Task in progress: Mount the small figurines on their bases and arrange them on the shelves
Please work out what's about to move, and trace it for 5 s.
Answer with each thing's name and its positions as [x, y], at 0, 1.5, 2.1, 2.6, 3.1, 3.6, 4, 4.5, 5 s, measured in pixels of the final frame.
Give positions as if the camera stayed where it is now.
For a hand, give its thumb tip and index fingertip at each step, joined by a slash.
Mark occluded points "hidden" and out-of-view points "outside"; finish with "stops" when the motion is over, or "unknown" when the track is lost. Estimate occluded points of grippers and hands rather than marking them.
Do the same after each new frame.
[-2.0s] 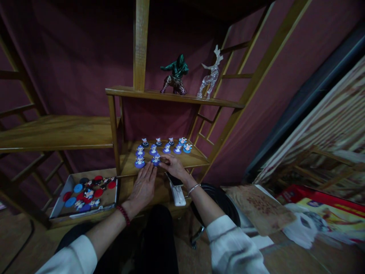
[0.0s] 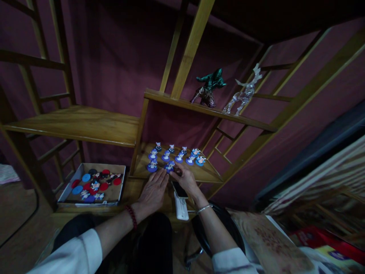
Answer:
left hand: [162, 191]/[169, 176] [162, 191]/[169, 177] [160, 197]/[169, 184] [148, 206]/[161, 192] [122, 212]/[136, 200] [99, 213]/[110, 199] [85, 203]/[88, 200] [81, 199]/[83, 200] [83, 194]/[85, 194]
right hand: [171, 172]/[172, 163] [171, 173]/[172, 164] [176, 178]/[175, 174] [160, 192]/[158, 187] [134, 200]/[128, 195] [109, 202]/[101, 198] [106, 198]/[100, 197] [103, 195]/[100, 194] [97, 195]/[97, 192]

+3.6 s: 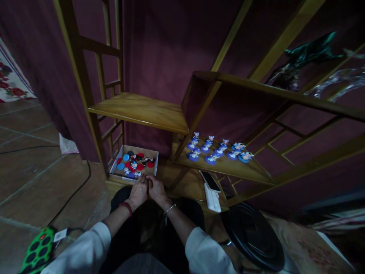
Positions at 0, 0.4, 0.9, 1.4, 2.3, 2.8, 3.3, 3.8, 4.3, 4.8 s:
left hand: [144, 189]/[151, 180] [132, 179]/[132, 178] [128, 175]/[128, 176] [128, 172]/[129, 171] [128, 170]/[129, 168] [131, 170]/[131, 168] [135, 170]/[136, 167] [134, 169]/[135, 167] [124, 169]/[124, 166] [130, 173]/[131, 173]
right hand: [151, 182]/[145, 178] [147, 178]/[142, 176] [143, 175]/[139, 174] [138, 174]/[137, 172] [142, 173]/[143, 172] [141, 175]/[140, 170] [140, 175]/[140, 172] [142, 176]/[141, 171] stops

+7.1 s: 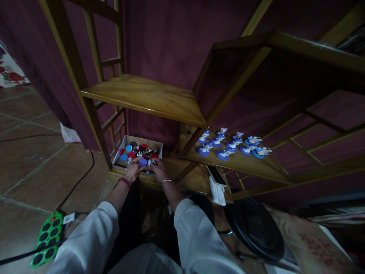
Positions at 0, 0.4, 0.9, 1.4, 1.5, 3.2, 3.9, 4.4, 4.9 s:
round purple base: [143, 162] [146, 164] [145, 165] [145, 163] [146, 163] [144, 170] [143, 169] stops

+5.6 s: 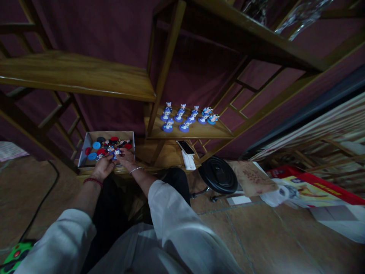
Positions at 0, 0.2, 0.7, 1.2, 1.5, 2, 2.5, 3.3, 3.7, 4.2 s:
left hand: [114, 156]/[114, 149] [114, 157]/[114, 149] [115, 159]/[116, 150] [115, 160]/[115, 157] [116, 159]/[117, 156] [115, 159]/[116, 158] [113, 159]/[115, 158] [115, 160]/[117, 159] stops
right hand: [116, 156]/[118, 150] [116, 155]/[118, 149] [117, 156]/[119, 149] [118, 156]/[119, 149] [118, 155]/[119, 148] [117, 156]/[118, 148] [118, 156]/[118, 148] [120, 157]/[118, 149] [122, 157]/[119, 149] [124, 156]/[120, 148]

